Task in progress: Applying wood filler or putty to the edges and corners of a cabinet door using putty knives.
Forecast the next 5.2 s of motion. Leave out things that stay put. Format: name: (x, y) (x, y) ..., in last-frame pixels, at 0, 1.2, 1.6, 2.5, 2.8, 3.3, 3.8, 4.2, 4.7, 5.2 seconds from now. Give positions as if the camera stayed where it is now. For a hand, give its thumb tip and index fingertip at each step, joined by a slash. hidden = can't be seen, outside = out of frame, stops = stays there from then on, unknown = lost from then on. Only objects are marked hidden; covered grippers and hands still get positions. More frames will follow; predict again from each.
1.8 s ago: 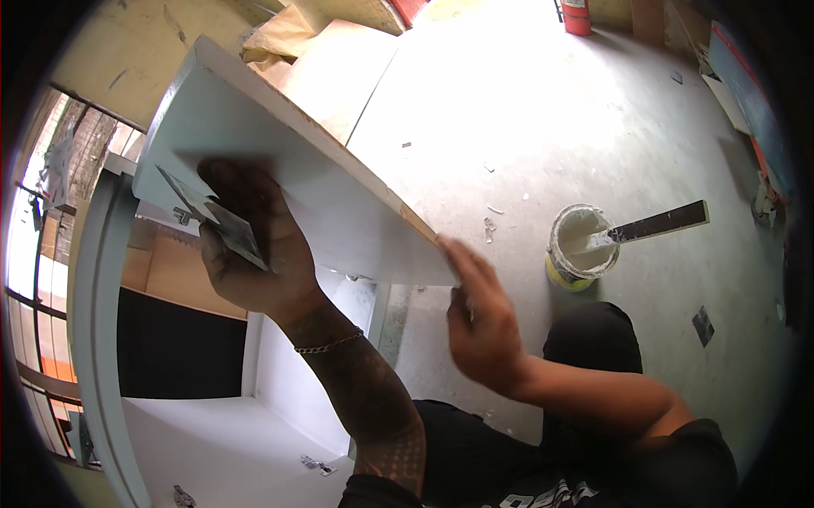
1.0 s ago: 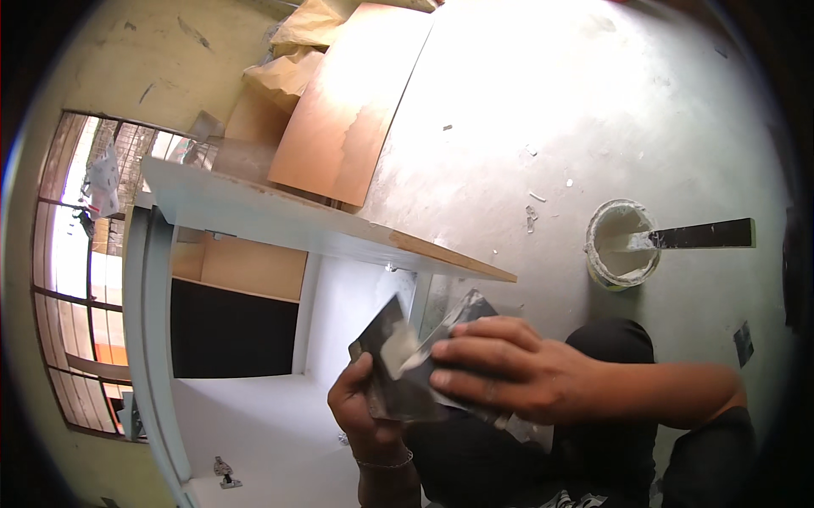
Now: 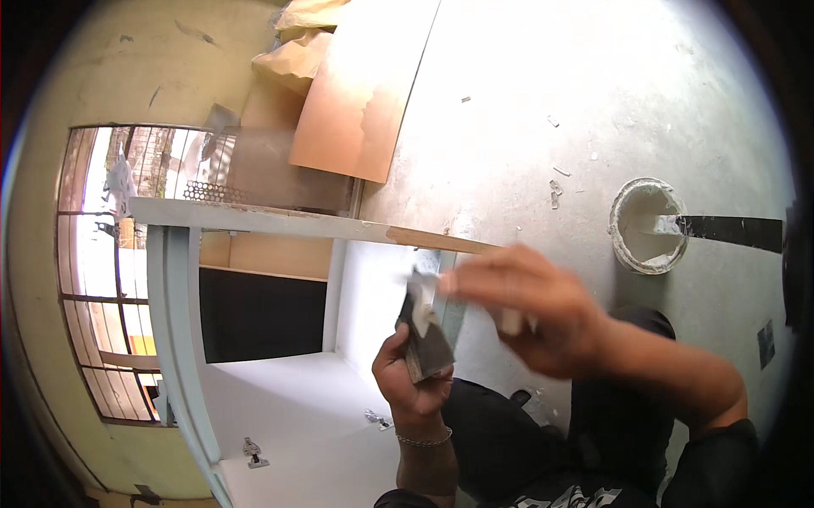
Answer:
dark metal putty blade loaded with filler: (425, 330) (394, 300) (352, 339) (423, 329) (412, 331) (368, 317) (373, 320) (354, 271) stops
shiny steel putty blade: (473, 295) (387, 360) (448, 327) (446, 308) (461, 308) (460, 257) (454, 274) (431, 268) (443, 274) (477, 265)
left hand: (389, 329)/(405, 306) (385, 338)/(404, 316) (338, 337)/(346, 311) (383, 326)/(402, 300) (376, 328)/(391, 296) (337, 332)/(345, 321) (339, 333)/(348, 313) (318, 281)/(325, 233) (321, 278)/(327, 230) (320, 276)/(325, 226)
right hand: (488, 304)/(448, 284) (421, 405)/(378, 377) (478, 346)/(435, 323) (489, 322)/(435, 322) (505, 319)/(448, 321) (490, 282)/(455, 244) (476, 302)/(440, 252) (464, 300)/(430, 248) (471, 302)/(441, 250) (490, 300)/(469, 249)

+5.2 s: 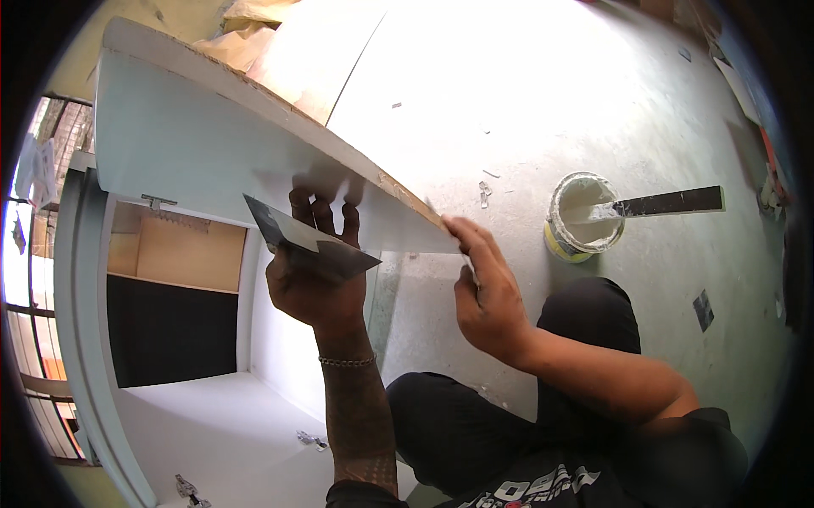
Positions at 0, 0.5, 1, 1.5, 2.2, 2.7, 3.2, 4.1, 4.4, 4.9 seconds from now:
dark metal putty blade loaded with filler: (309, 243) (310, 241) (303, 245) (311, 239) (315, 238) (311, 240) (309, 243) (308, 244) (310, 246) (304, 267)
shiny steel putty blade: (452, 235) (448, 236) (426, 239) (461, 227) (448, 222) (458, 243) (463, 230) (460, 243) (451, 255) (465, 245)
left hand: (272, 245)/(280, 186) (275, 245)/(281, 188) (275, 243)/(286, 186) (276, 242)/(287, 188) (279, 245)/(289, 188) (276, 248)/(285, 191) (279, 244)/(286, 189) (276, 251)/(292, 190) (283, 248)/(288, 192) (286, 256)/(286, 242)
right hand: (463, 275)/(446, 216) (467, 261)/(443, 214) (446, 260)/(398, 200) (471, 260)/(445, 208) (464, 257)/(438, 201) (469, 268)/(452, 221) (472, 259)/(452, 215) (472, 268)/(453, 226) (463, 280)/(443, 234) (476, 266)/(465, 227)

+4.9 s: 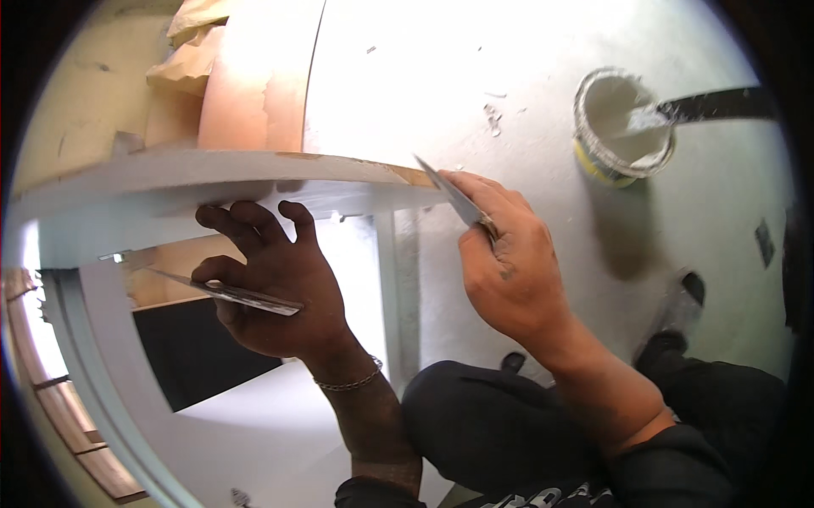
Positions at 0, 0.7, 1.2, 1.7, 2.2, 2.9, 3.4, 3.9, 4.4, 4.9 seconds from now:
dark metal putty blade loaded with filler: (232, 293) (229, 275) (245, 274) (237, 269) (237, 271) (235, 271) (234, 270) (238, 267) stops
shiny steel putty blade: (458, 199) (481, 195) (413, 219) (419, 207) (427, 207) (439, 223) (483, 206) (449, 195) (465, 199) (464, 200)
left hand: (211, 284)/(194, 275) (204, 260)/(196, 254) (218, 261)/(216, 251) (215, 256)/(210, 247) (212, 256)/(209, 252) (212, 254)/(212, 255) (211, 255)/(205, 254) (214, 250)/(210, 252) (217, 251)/(209, 250) (217, 251)/(205, 243)
right hand: (480, 226)/(453, 173) (503, 226)/(472, 166) (435, 242)/(419, 192) (448, 233)/(426, 175) (442, 238)/(433, 191) (461, 249)/(446, 197) (482, 231)/(477, 192) (459, 232)/(451, 185) (479, 228)/(469, 182) (474, 229)/(467, 185)

